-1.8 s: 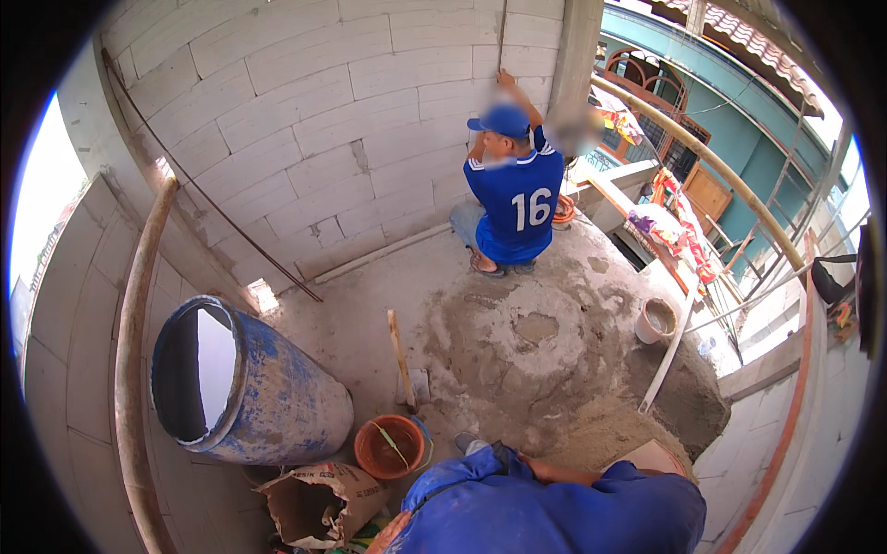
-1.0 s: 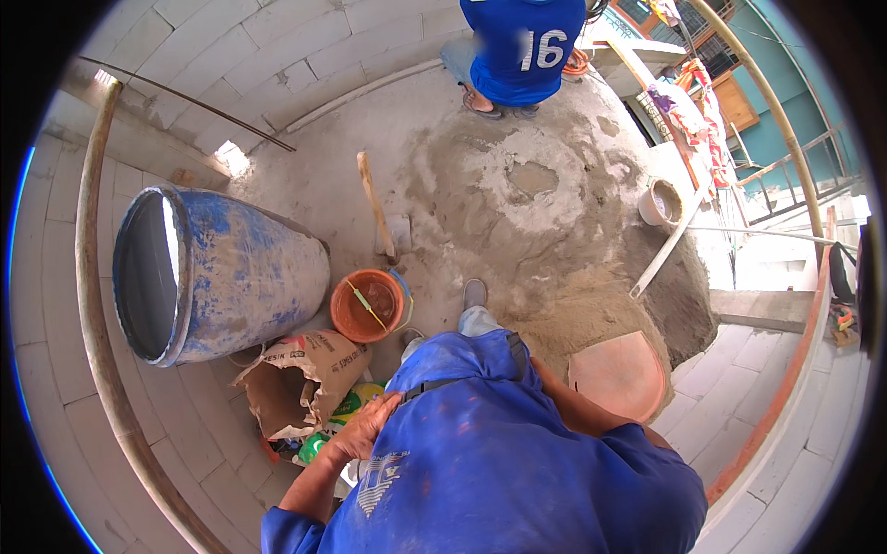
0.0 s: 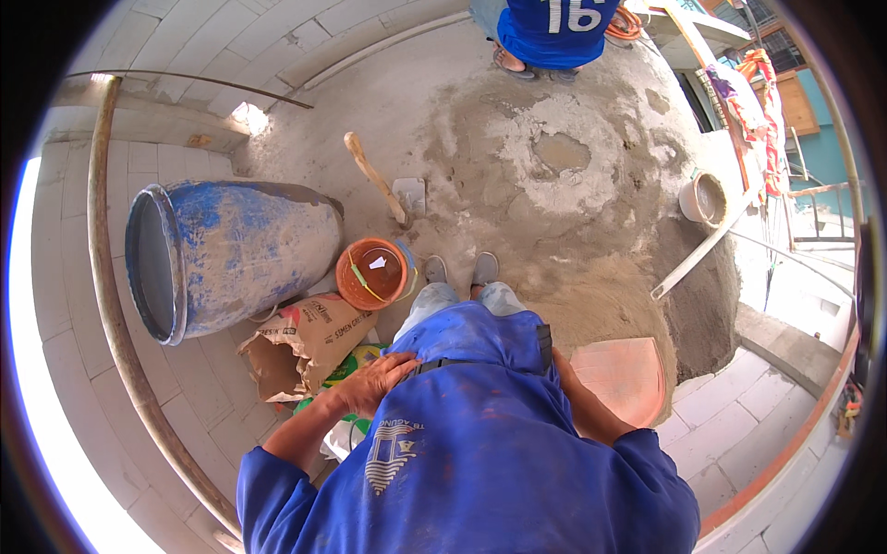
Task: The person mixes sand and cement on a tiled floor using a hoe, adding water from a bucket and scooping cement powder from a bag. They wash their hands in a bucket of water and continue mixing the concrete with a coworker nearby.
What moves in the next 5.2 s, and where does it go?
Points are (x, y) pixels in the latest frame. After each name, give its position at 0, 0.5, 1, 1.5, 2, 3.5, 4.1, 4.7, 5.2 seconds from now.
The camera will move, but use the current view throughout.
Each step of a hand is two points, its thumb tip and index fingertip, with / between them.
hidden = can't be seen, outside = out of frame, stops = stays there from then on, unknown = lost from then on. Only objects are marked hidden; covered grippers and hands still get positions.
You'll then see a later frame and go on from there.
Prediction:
clear plastic cup: hidden hidden hidden (373, 266) (407, 266) (569, 217) (379, 280) (385, 257) (449, 233)
left hand: (403, 411)/(422, 362) (396, 412)/(416, 360) (396, 335)/(387, 302) (373, 312)/(356, 309) (416, 352)/(406, 344) (438, 358)/(427, 349) (425, 357)/(416, 351) (423, 358)/(415, 352) (431, 352)/(421, 348)
right hand: (547, 343)/(528, 347) (540, 344)/(518, 349) (529, 289)/(539, 285) (394, 280)/(405, 279) (408, 273)/(410, 267) (572, 206)/(591, 212) (376, 273)/(384, 275) (387, 270)/(391, 265) (448, 250)/(455, 246)

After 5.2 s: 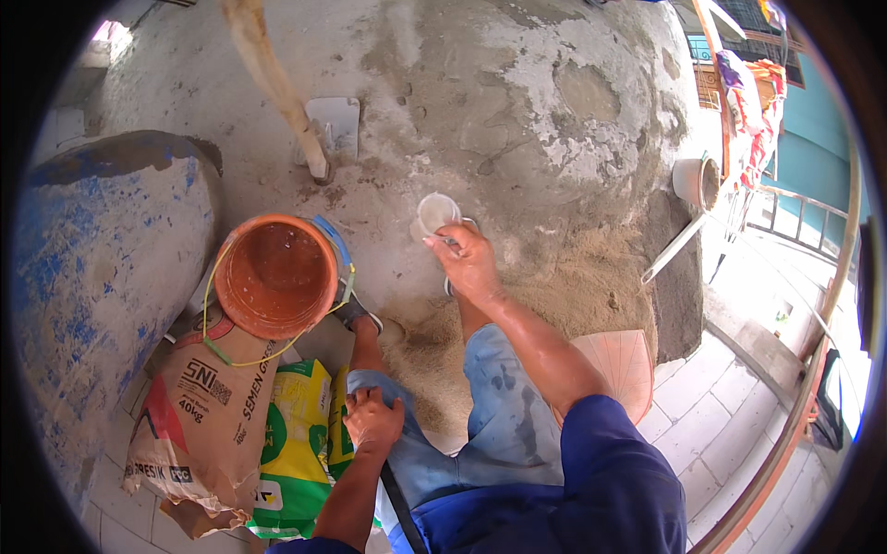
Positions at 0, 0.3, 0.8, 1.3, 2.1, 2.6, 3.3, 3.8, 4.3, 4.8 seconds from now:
clear plastic cup: (437, 216) (574, 208) (606, 207) (288, 279) (314, 241) (566, 199) (451, 238) (306, 253) (307, 236) (498, 183)
right hand: (429, 244)/(437, 234) (571, 191)/(583, 196) (608, 189)/(615, 202) (287, 275)/(292, 275) (317, 269)/(316, 258) (565, 183)/(576, 184) (468, 221)/(467, 232) (304, 248)/(305, 248) (300, 257)/(301, 248) (508, 179)/(508, 186)

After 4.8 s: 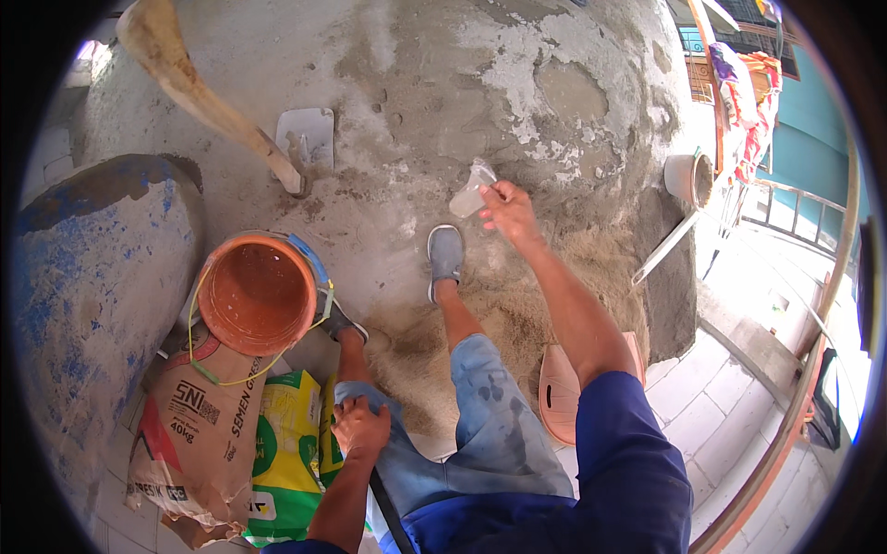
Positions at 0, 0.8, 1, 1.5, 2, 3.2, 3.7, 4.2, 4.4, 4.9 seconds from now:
wooden-handled hoe: (229, 122) (229, 122) (229, 122) (229, 122) (243, 129) (543, 321) (624, 242) (620, 210) (596, 194) (657, 258)
clear plastic cup: (473, 191) (354, 278) (285, 304) (258, 286) (258, 286) hidden hidden hidden hidden hidden
left hand: (384, 408)/(365, 401) (394, 409)/(375, 404) (385, 411)/(367, 405) (366, 411)/(349, 396) (342, 145)/(345, 99) (507, 478)/(472, 446) (617, 281)/(603, 272) (593, 283)/(566, 256) (525, 302)/(504, 254) (557, 357)/(553, 300)
right hand: (481, 188)/(483, 195) (360, 253)/(361, 273) (282, 293)/(290, 301) (416, 349)/(419, 342) (472, 365)/(463, 358) (554, 271)/(540, 276) (597, 228)/(599, 235) (577, 208)/(580, 217) (562, 194)/(562, 203) (626, 249)/(621, 257)

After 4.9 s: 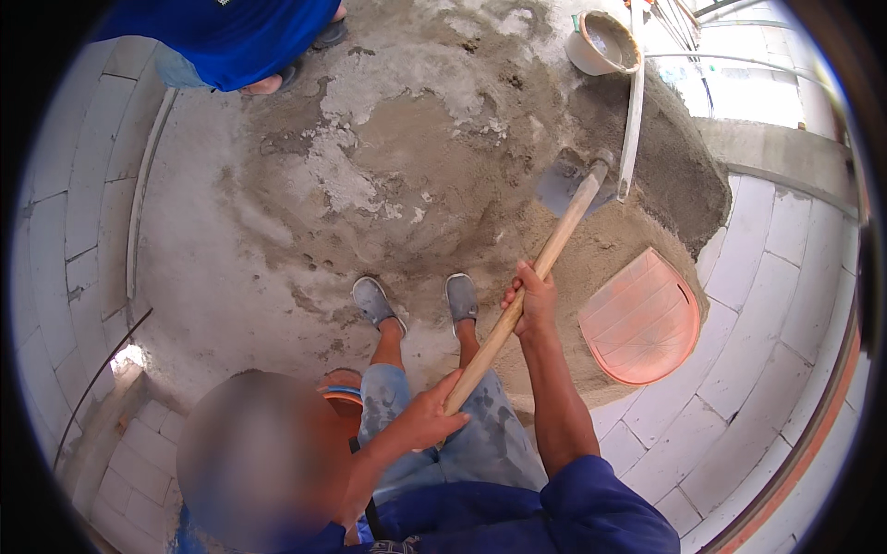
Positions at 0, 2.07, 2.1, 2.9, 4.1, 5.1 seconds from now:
wooden-handled hoe: (543, 263) (573, 221) (568, 225) (527, 250) (432, 213) (456, 236)
left hand: (468, 416)/(461, 368) (499, 381)/(490, 364) (505, 380)/(494, 365) (457, 368)/(450, 359) (465, 357)/(462, 355) (469, 370)/(460, 369)
right hand: (520, 263)/(528, 266) (553, 212)/(557, 221) (549, 217)/(554, 225) (490, 252)/(498, 255) (407, 239)/(416, 237) (437, 252)/(445, 252)

